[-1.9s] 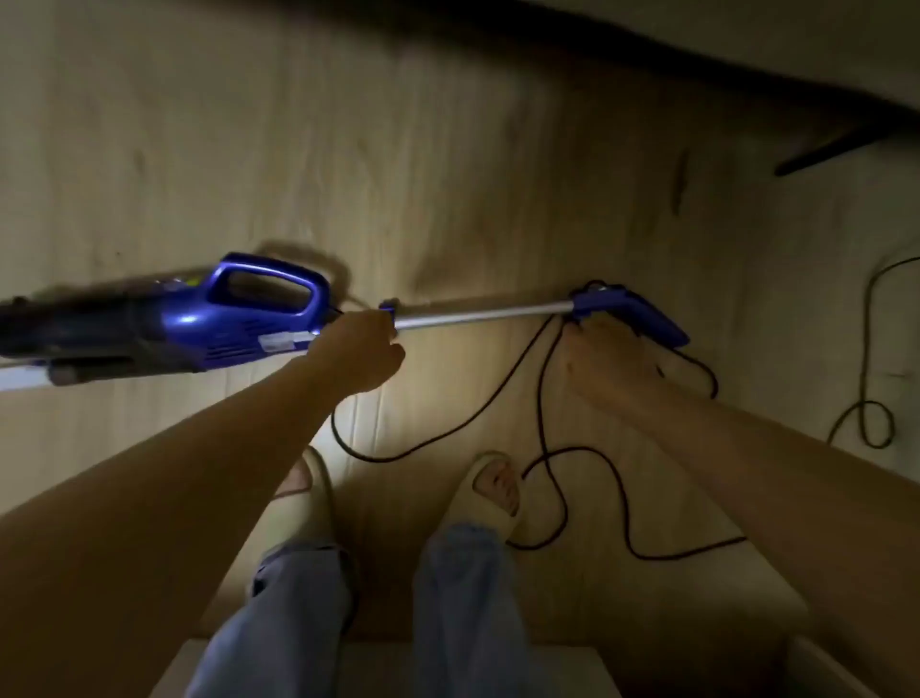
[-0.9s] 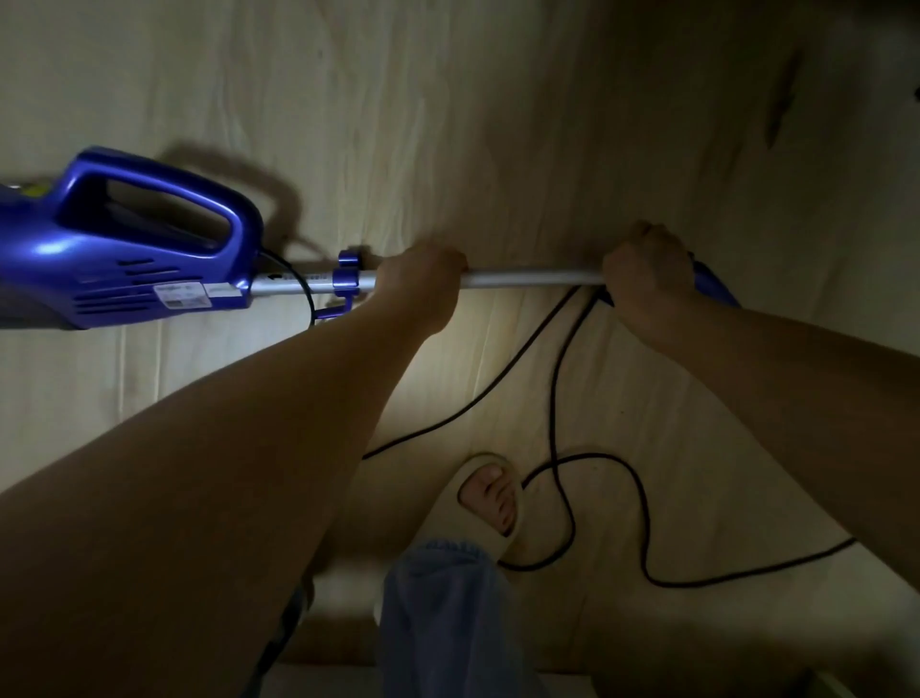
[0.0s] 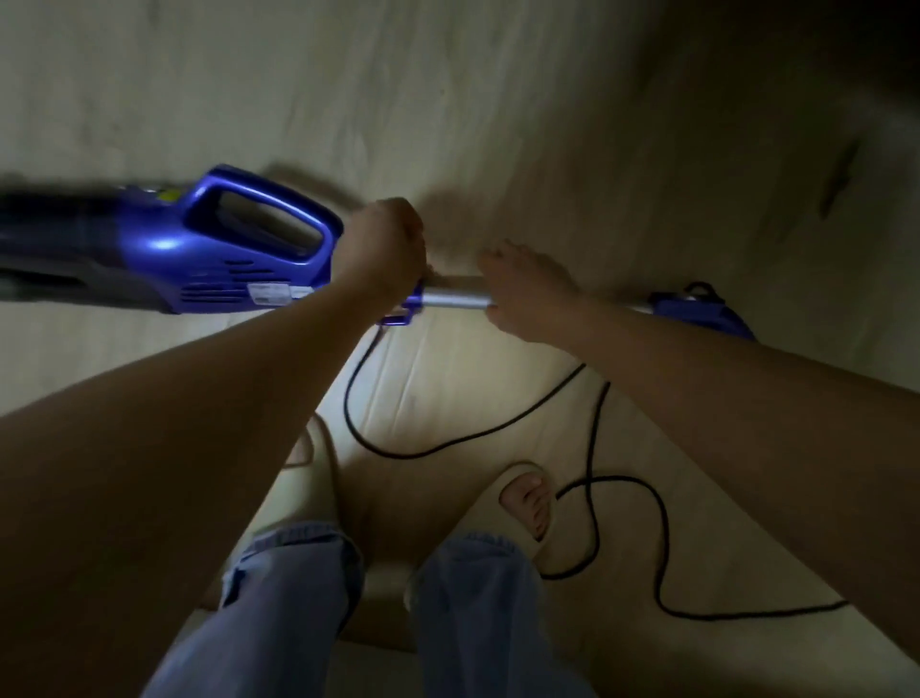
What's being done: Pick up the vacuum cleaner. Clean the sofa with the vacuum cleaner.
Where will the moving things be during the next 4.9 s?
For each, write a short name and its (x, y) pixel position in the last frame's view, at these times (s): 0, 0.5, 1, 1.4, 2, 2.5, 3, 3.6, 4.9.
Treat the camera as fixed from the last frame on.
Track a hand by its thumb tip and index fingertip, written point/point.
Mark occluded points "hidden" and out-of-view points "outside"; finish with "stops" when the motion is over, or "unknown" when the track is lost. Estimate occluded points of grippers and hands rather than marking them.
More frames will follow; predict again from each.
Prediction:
blue corded stick vacuum cleaner: (230, 262) (178, 250) outside hidden hidden hidden hidden hidden hidden
left hand: (402, 229)/(415, 227) (288, 166)/(298, 192) (166, 222)/(160, 230) unknown
right hand: (491, 300)/(486, 266) (360, 298)/(385, 283) (334, 365)/(359, 362) unknown

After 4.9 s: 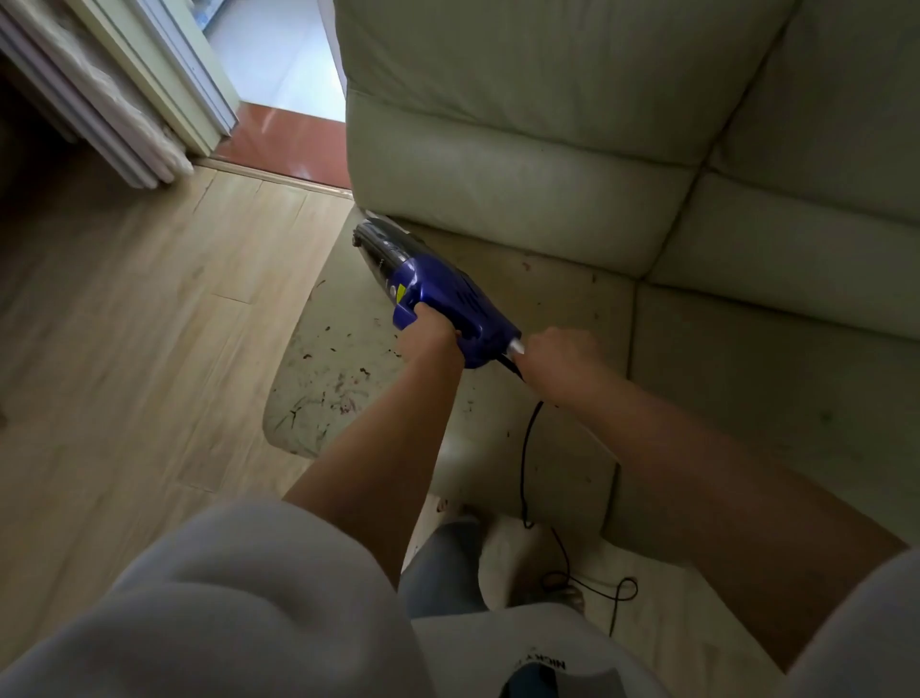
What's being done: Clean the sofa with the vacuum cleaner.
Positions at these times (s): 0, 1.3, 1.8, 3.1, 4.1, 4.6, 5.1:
blue corded stick vacuum cleaner: (443, 292) (594, 364) (657, 383) (821, 458) (689, 442) (669, 502) (668, 686)
left hand: (426, 306)/(440, 324) (590, 382)/(589, 389) (669, 410)/(650, 408) (811, 473)/(781, 463) (694, 465)/(676, 454) (669, 519)/(667, 534) (667, 690)/outside
right hand: (539, 360)/(528, 354) (702, 438)/(691, 434) (767, 463)/(772, 465) outside/(904, 586) (683, 575)/(681, 628) (652, 632)/(639, 688) outside

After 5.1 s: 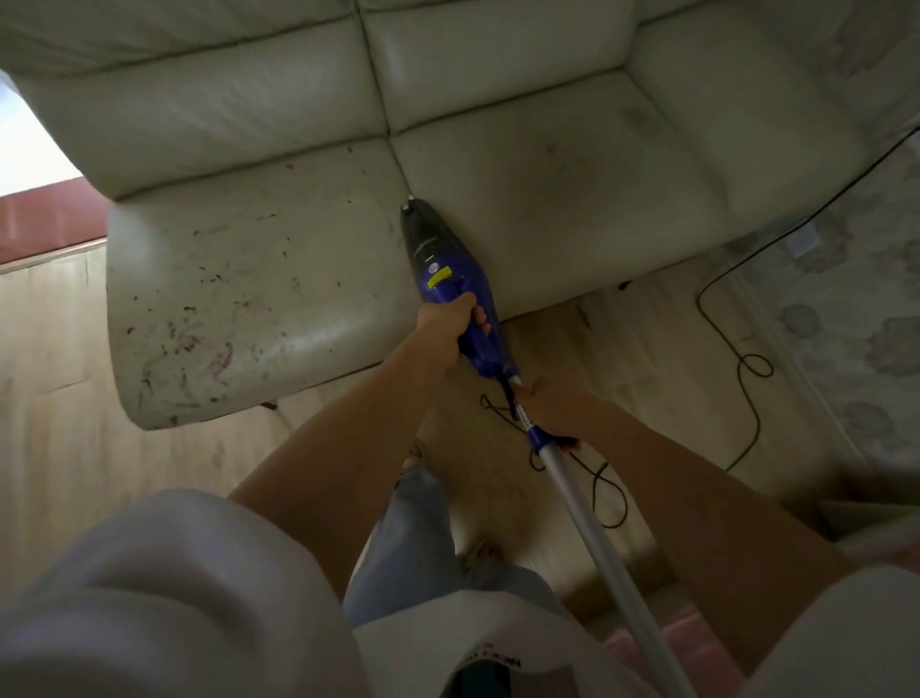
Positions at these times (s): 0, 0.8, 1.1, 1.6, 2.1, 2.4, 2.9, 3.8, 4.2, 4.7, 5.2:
blue corded stick vacuum cleaner: (454, 286) (474, 365) (465, 394) (437, 441) (171, 347) (65, 253) (51, 93) (63, 49) (115, 36) (217, 27) (296, 13)
left hand: (472, 305)/(471, 312) (494, 378)/(488, 386) (485, 409)/(478, 413) (454, 460)/(455, 475) (235, 358)/(217, 378) (137, 273)/(107, 286) (115, 129)/(88, 128) (95, 76)/(73, 69) (145, 63)/(124, 51) (240, 58)/(224, 44) (312, 45)/(303, 28)
right hand: (510, 380)/(527, 418) (526, 472)/(533, 485) (512, 515)/(515, 532) (479, 583)/(478, 588) (268, 534)/(286, 522) (275, 405)/(269, 423) (269, 197)/(250, 193) (210, 91)/(197, 88) (270, 86)/(261, 83) (343, 70)/(343, 83) (417, 48)/(413, 56)

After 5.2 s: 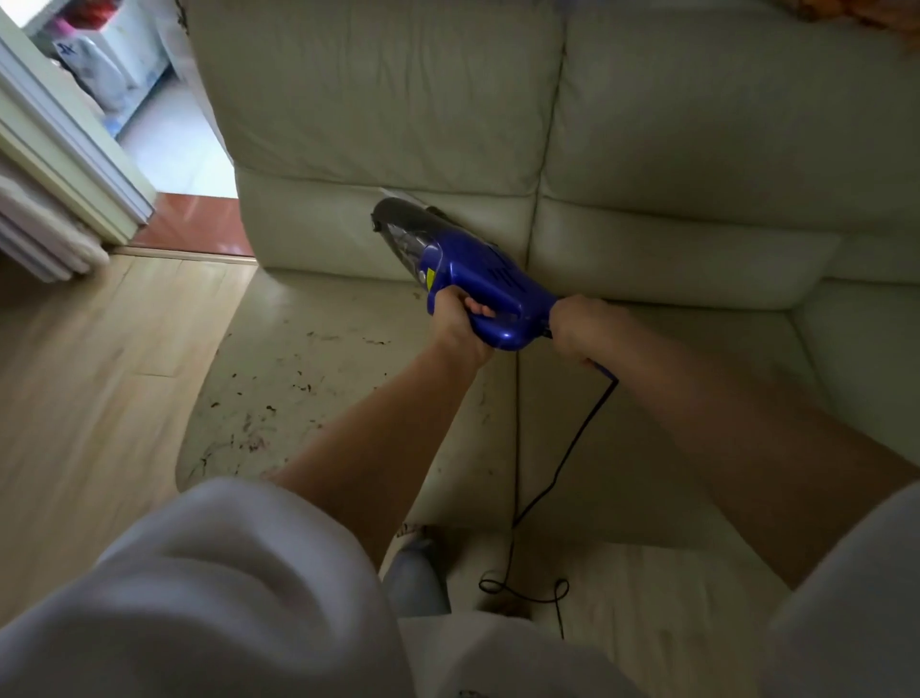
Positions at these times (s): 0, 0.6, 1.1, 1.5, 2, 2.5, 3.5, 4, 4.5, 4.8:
blue corded stick vacuum cleaner: (474, 275) (551, 291) (623, 307) (666, 317) (656, 333) (421, 301) (336, 229) (418, 250) (526, 265) (577, 274)
left hand: (478, 301)/(474, 298) (552, 317)/(552, 314) (623, 335)/(622, 332) (667, 346)/(670, 346) (664, 358)/(664, 364) (431, 329)/(422, 335) (349, 252)/(335, 250) (428, 276)/(420, 275) (530, 289)/(529, 290) (579, 300)/(581, 301)
right hand: (579, 345)/(572, 337) (649, 362)/(648, 356) (718, 378)/(716, 382) (759, 399)/(754, 400) (752, 434)/(743, 430) (536, 381)/(529, 367) (441, 276)/(434, 277) (517, 307)/(513, 308) (633, 323)/(630, 331) (685, 334)/(673, 331)

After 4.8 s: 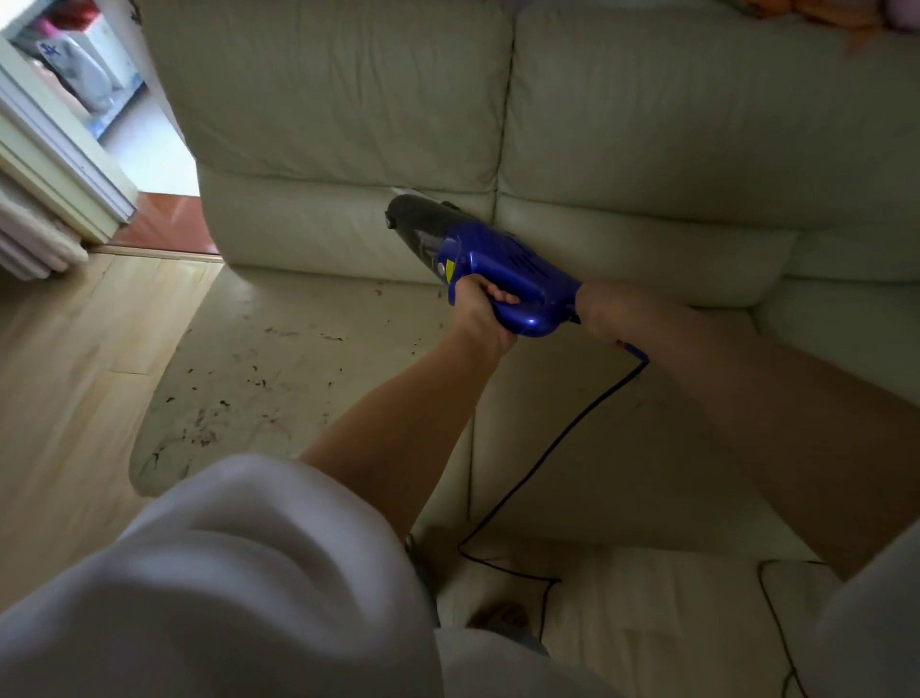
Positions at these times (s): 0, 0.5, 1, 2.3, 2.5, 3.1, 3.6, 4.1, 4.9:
blue corded stick vacuum cleaner: (494, 265) (578, 276) (631, 286) (306, 322) (260, 303) (236, 292) (275, 328) (281, 321) (285, 330)
left hand: (498, 291)/(494, 291) (582, 304)/(580, 303) (638, 313)/(640, 309) (321, 341)/(307, 345) (270, 322)/(253, 321) (235, 312)/(245, 312) (270, 358)/(272, 356) (265, 347)/(270, 341) (274, 356)/(275, 350)
right hand: (600, 324)/(593, 322) (688, 345)/(681, 348) (736, 359)/(731, 363) (406, 388)/(409, 392) (353, 359)/(361, 358) (307, 340)/(311, 341) (346, 384)/(352, 384) (341, 381)/(349, 384) (336, 402)/(341, 403)

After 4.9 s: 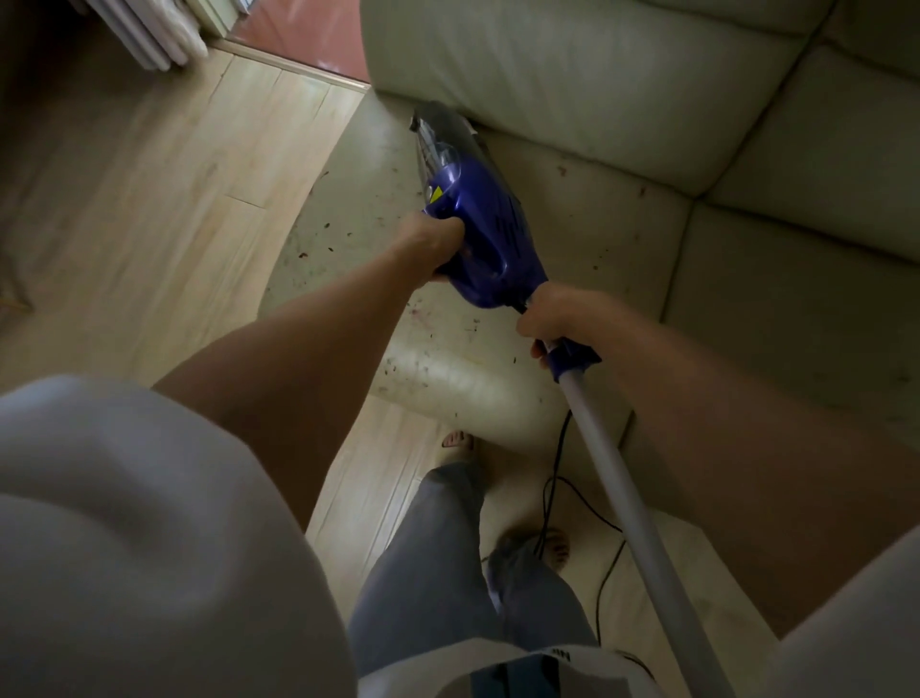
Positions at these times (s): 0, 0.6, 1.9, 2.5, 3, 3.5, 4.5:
blue corded stick vacuum cleaner: (482, 212) (528, 234) (564, 236) (545, 210) (592, 261) (633, 277) (741, 329)
left hand: (458, 245)/(456, 235) (495, 264)/(496, 256) (533, 263)/(531, 259) (516, 234)/(511, 236) (551, 284)/(544, 274) (596, 295)/(582, 283) (700, 362)/(682, 342)
right hand: (530, 329)/(531, 330) (572, 351)/(575, 366) (600, 358)/(600, 357) (572, 324)/(575, 331) (623, 396)/(623, 405) (662, 410)/(662, 420) (815, 462)/(812, 467)

